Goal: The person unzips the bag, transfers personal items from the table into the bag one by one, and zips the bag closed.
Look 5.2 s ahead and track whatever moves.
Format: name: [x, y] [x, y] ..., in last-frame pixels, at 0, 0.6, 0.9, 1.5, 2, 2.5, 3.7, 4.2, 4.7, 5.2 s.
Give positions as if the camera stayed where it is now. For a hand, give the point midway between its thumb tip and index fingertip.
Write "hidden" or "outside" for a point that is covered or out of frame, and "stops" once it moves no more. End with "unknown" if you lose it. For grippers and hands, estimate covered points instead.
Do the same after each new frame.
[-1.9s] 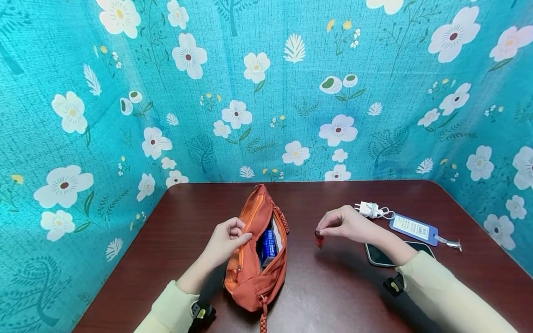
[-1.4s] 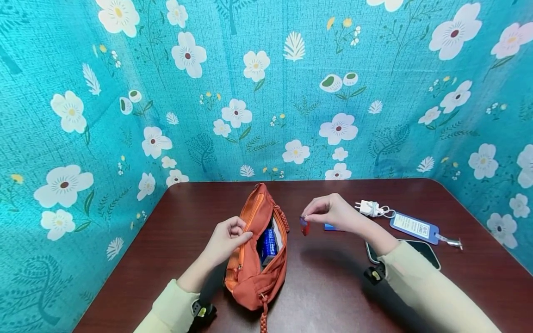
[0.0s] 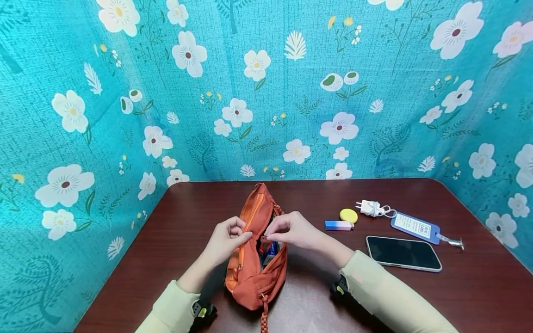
right hand: [271, 238] [270, 249] [270, 249] [282, 244] [298, 239] [313, 235] [339, 224] stops

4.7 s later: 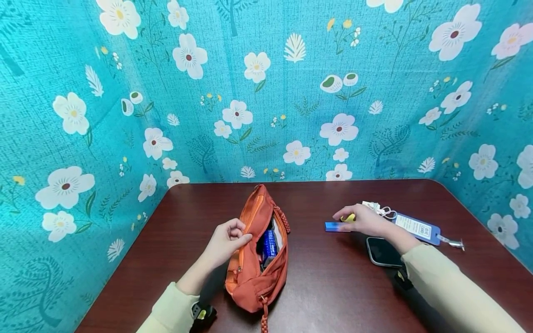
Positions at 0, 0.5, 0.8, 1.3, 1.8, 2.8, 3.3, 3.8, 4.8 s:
blue and pink lighter: [336, 227] [335, 227] [336, 228] [335, 230] [332, 225] [311, 225] [302, 226] [285, 235] [271, 249]
right hand: [341, 224] [340, 226] [340, 229] [342, 231] [335, 227] [312, 228] [302, 230] [287, 238] [276, 250]

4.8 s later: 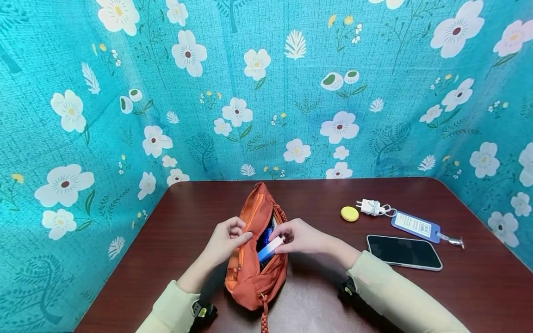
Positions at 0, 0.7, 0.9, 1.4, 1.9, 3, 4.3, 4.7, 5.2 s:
blue and pink lighter: [271, 248] [265, 256] stops
right hand: [276, 248] [271, 251] [269, 252] [274, 245] [296, 238] [337, 219] [351, 214] [349, 217] [348, 218]

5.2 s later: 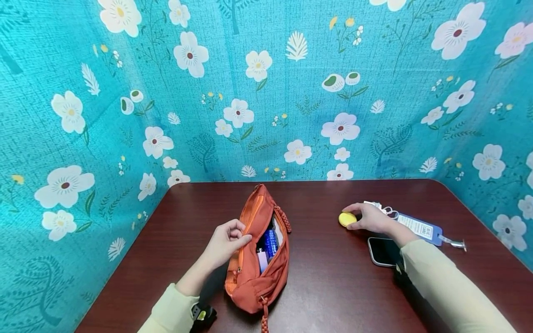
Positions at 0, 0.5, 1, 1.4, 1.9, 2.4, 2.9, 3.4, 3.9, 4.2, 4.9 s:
round yellow container: [347, 219] [337, 212] [318, 211] [305, 214] [293, 216] [280, 221] [276, 222] [274, 222] hidden hidden hidden
right hand: [350, 219] [340, 214] [322, 213] [308, 216] [296, 217] [285, 222] [279, 222] [278, 222] [280, 222] [284, 221] [296, 218]

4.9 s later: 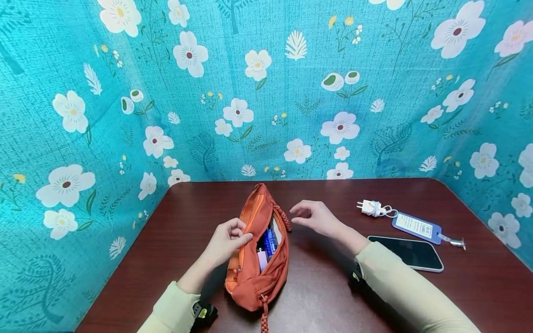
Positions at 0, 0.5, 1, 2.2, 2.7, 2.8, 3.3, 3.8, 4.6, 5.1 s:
left hand: [254, 234] [253, 234] [254, 234] [254, 236] [254, 236] [254, 237] [254, 237] [252, 229] [263, 187] [270, 194]
right hand: [295, 217] [285, 207] [281, 207] [279, 208] [281, 208] [281, 208] [281, 205] stops

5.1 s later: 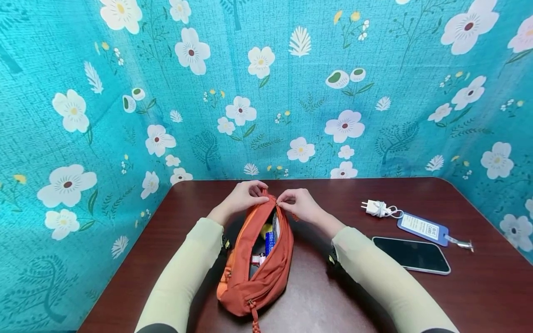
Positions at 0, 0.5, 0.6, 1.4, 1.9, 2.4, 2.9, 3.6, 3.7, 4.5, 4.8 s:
orange zippered waist bag: [258, 253] [257, 255] [257, 254] [259, 255] [260, 254] [261, 252] [263, 247] stops
left hand: [273, 194] [273, 200] [273, 199] [277, 193] [280, 193] [279, 191] [269, 188] [272, 189] [273, 189] [260, 222] [249, 256]
right hand: [282, 204] [281, 205] [282, 205] [282, 211] [283, 219] [282, 236] [279, 268] [278, 274] [279, 274] [283, 272] [284, 272]

